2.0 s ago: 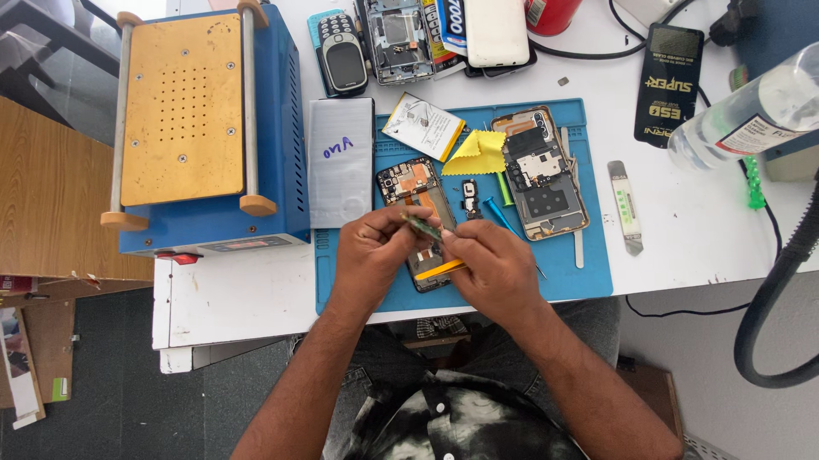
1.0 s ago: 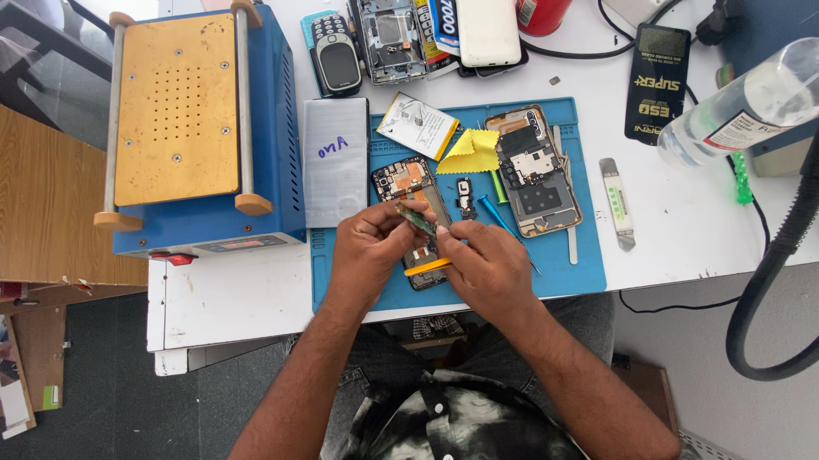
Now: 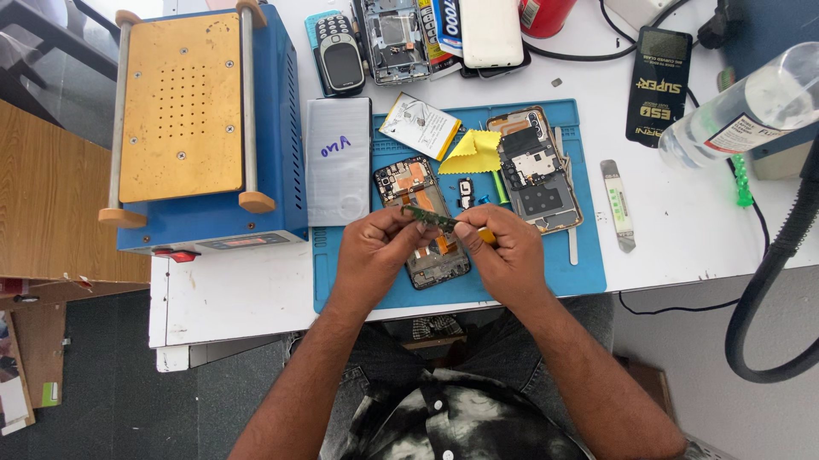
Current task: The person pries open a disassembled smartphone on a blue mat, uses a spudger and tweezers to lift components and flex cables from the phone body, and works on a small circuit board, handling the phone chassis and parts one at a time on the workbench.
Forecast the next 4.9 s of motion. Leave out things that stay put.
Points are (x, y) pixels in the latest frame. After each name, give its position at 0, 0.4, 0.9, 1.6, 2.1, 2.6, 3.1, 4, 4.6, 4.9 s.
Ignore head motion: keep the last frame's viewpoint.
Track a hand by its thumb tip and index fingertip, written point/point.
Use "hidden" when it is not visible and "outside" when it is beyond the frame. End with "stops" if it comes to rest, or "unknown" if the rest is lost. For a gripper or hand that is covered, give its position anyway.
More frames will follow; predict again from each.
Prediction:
small green circuit board: (431, 218) (501, 197) (517, 201) (706, 195) (442, 98) (426, 122) (430, 126) (440, 140) (416, 119) (424, 123)
yellow tweezers: (485, 236) (550, 238) (563, 245) (735, 263) (512, 99) (544, 104) (527, 130) (512, 142) (524, 134) (527, 133)
left hand: (420, 224)/(428, 219) (440, 200)/(444, 193) (455, 160)/(449, 156) (508, 144)/(507, 141) (445, 137)/(450, 119) (423, 132)/(434, 140) (431, 141)/(441, 148) (431, 154)/(439, 151) (412, 130)/(426, 133) (421, 135)/(433, 122)
right hand: (461, 225)/(458, 224) (521, 220)/(513, 214) (537, 223)/(530, 216) (705, 223)/(692, 228) (479, 111)/(473, 113) (554, 87)/(507, 119) (487, 142)/(499, 118) (475, 158)/(478, 145) (486, 165)/(491, 140) (488, 152)/(502, 139)

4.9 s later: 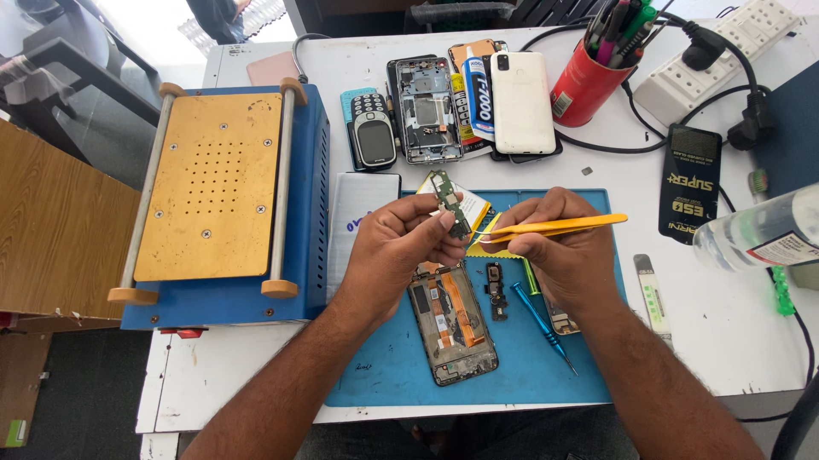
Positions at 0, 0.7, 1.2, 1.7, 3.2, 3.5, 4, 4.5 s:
small green circuit board: (449, 204) (453, 208) (456, 211) (468, 218) (432, 219) (433, 223) (447, 235) (449, 246)
yellow tweezers: (554, 226) (541, 234) (542, 237) (542, 225) (539, 229) (541, 226) (583, 216) (617, 201)
left hand: (446, 217)/(457, 202) (450, 221)/(454, 195) (450, 223)/(453, 202) (458, 230)/(469, 209) (436, 221)/(443, 213) (437, 223)/(443, 219) (449, 238)/(455, 231) (448, 245)/(457, 226)
right hand: (515, 242)/(527, 228) (496, 247)/(513, 236) (501, 247)/(516, 232) (521, 239)/(522, 225) (489, 243)/(514, 224) (495, 240)/(507, 230) (539, 221)/(554, 218) (573, 221)/(589, 228)

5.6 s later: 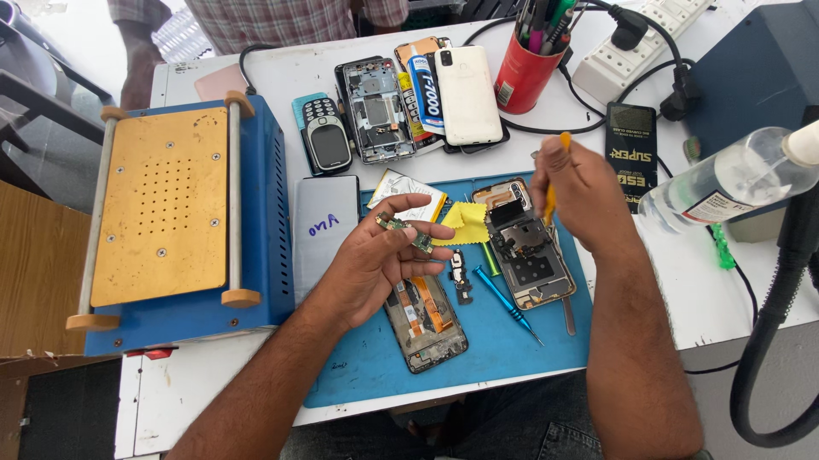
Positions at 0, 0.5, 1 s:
small green circuit board: (406, 234) (407, 219) (411, 215)
yellow tweezers: (554, 185) (530, 211) (521, 229)
left hand: (413, 224)/(425, 199) (412, 212)/(425, 186) (413, 207)/(425, 180)
right hand: (546, 136)/(536, 181) (515, 231)/(521, 221) (513, 240)/(520, 228)

